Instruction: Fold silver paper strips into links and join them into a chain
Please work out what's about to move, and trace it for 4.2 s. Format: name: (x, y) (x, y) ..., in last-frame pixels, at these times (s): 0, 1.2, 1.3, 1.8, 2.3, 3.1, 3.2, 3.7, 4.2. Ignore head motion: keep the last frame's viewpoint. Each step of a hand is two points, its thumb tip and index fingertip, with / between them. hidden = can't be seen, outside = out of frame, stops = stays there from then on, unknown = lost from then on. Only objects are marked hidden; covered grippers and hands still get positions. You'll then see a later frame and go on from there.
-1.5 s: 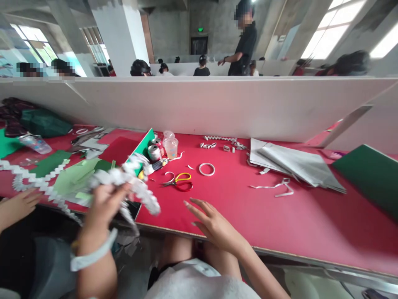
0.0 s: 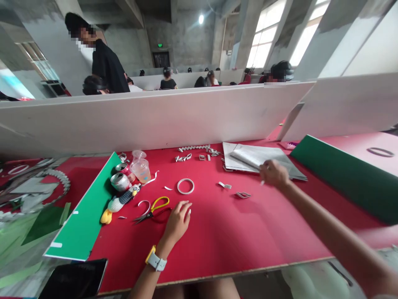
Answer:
short silver zigzag paper chain: (195, 149) (194, 139) (194, 138) (181, 216) (191, 204) (198, 204) (200, 200) (205, 199) (204, 205)
left hand: (188, 210)/(192, 203) (186, 216)/(193, 210) (185, 214)/(192, 208) (194, 179)/(192, 170) (190, 199)/(193, 191) (174, 205)/(194, 211) (180, 213)/(189, 213) (183, 218)/(188, 209) (184, 220)/(188, 218)

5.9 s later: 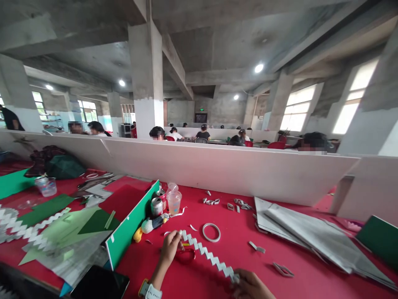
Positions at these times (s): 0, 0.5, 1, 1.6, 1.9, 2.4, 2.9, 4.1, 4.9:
short silver zigzag paper chain: (208, 256) (190, 253) (205, 261) (278, 270) (254, 227) (237, 216) (232, 219) (235, 209) (233, 211)
folded silver paper link: (283, 270) (283, 270) (283, 270) (282, 243) (240, 197) (228, 189) (228, 191) (233, 191) (231, 191)
left hand: (182, 229)/(181, 240) (223, 272)/(225, 256) (241, 274)/(243, 256) (281, 243)/(277, 245) (234, 197)/(235, 198) (225, 189)/(225, 191) (227, 190)/(224, 189) (233, 196)/(231, 194) (230, 194)/(230, 189)
right hand: (234, 273)/(232, 279) (222, 265)/(221, 266) (246, 263)/(243, 264) (307, 246)/(305, 250) (243, 197)/(240, 196) (236, 189)/(230, 194) (238, 194)/(234, 192) (241, 190)/(233, 188) (237, 190)/(229, 188)

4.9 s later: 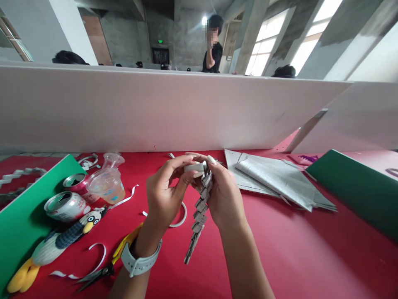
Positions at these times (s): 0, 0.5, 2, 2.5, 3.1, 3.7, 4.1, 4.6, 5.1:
short silver zigzag paper chain: (200, 212) (189, 200) (190, 206) (190, 221) outside hidden hidden hidden hidden
left hand: (195, 170)/(193, 159) (189, 169)/(193, 161) (194, 170)/(196, 169) (174, 194)/(185, 190) outside/(142, 280) unknown
right hand: (208, 159)/(192, 157) (209, 156)/(186, 146) (202, 159)/(197, 147) (188, 182)/(186, 157) outside/(166, 237) unknown

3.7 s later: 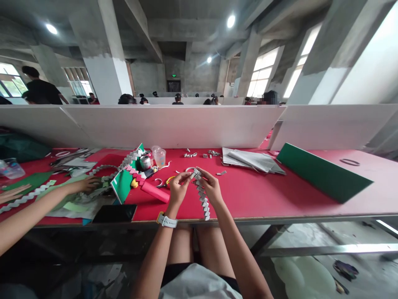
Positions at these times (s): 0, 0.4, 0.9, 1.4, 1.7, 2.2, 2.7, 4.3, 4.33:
short silver zigzag paper chain: (202, 194) (202, 198) (202, 197) (205, 198) (201, 197) (203, 198) (202, 206) (226, 192) (226, 193)
long silver paper chain with red end: (124, 168) (124, 168) (124, 168) (124, 168) (124, 168) (124, 168) (124, 168) (129, 178) (129, 178)
left hand: (192, 176)/(190, 174) (191, 187)/(192, 184) (188, 184)/(189, 186) (174, 181)/(166, 187) (193, 185)/(194, 186) (191, 188)/(192, 184) (188, 193)/(185, 194) (128, 179)/(139, 171) (128, 178)/(140, 172)
right hand: (197, 177)/(195, 168) (200, 186)/(197, 176) (201, 188)/(196, 179) (202, 189)/(195, 180) (201, 190)/(193, 181) (201, 188)/(195, 180) (198, 193)/(195, 180) (228, 173)/(233, 172) (228, 174)/(233, 171)

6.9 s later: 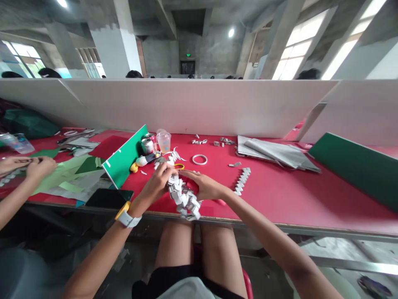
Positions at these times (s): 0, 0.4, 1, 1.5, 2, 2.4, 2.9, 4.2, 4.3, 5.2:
short silver zigzag paper chain: (241, 182) (241, 182) (241, 182) (243, 181) (221, 163) (216, 130) (231, 122) (213, 125) (214, 125) (209, 133)
long silver paper chain with red end: (182, 194) (193, 124) (264, 145) (259, 138) stops
folded silver paper link: (234, 164) (234, 164) (234, 164) (234, 164) (234, 164) (234, 164) (220, 155) (205, 116) stops
left hand: (171, 182)/(176, 180) (190, 157)/(196, 147) (210, 166)/(219, 159) (248, 199)/(239, 185) (206, 145)/(205, 145) (207, 131)/(208, 133) (220, 157)/(219, 158) (202, 121)/(201, 125) (203, 122)/(202, 125) (205, 122)/(206, 118)
right hand: (198, 195)/(180, 172) (209, 128)/(199, 99) (314, 140)/(335, 138) (241, 164)/(246, 167) (215, 148)/(215, 146) (214, 131)/(213, 128) (235, 120)/(232, 119) (209, 124)/(207, 118) stops

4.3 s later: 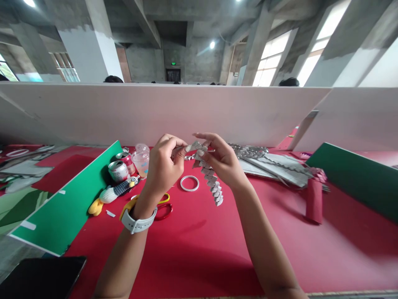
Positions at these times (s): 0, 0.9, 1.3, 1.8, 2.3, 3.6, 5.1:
short silver zigzag paper chain: (210, 174) (200, 194) (213, 173) (218, 172) (218, 173) (214, 183) (242, 164)
left hand: (188, 145)/(187, 150) (193, 146)/(194, 141) (190, 149)/(194, 141) (197, 150)/(195, 147) (194, 155)/(199, 152) (196, 149)/(194, 145) (230, 196)/(235, 169)
right hand: (199, 152)/(194, 137) (199, 149)/(196, 139) (205, 149)/(209, 133) (212, 151)/(210, 150) (210, 150)/(220, 151) (206, 147)/(208, 144) (261, 141)/(259, 143)

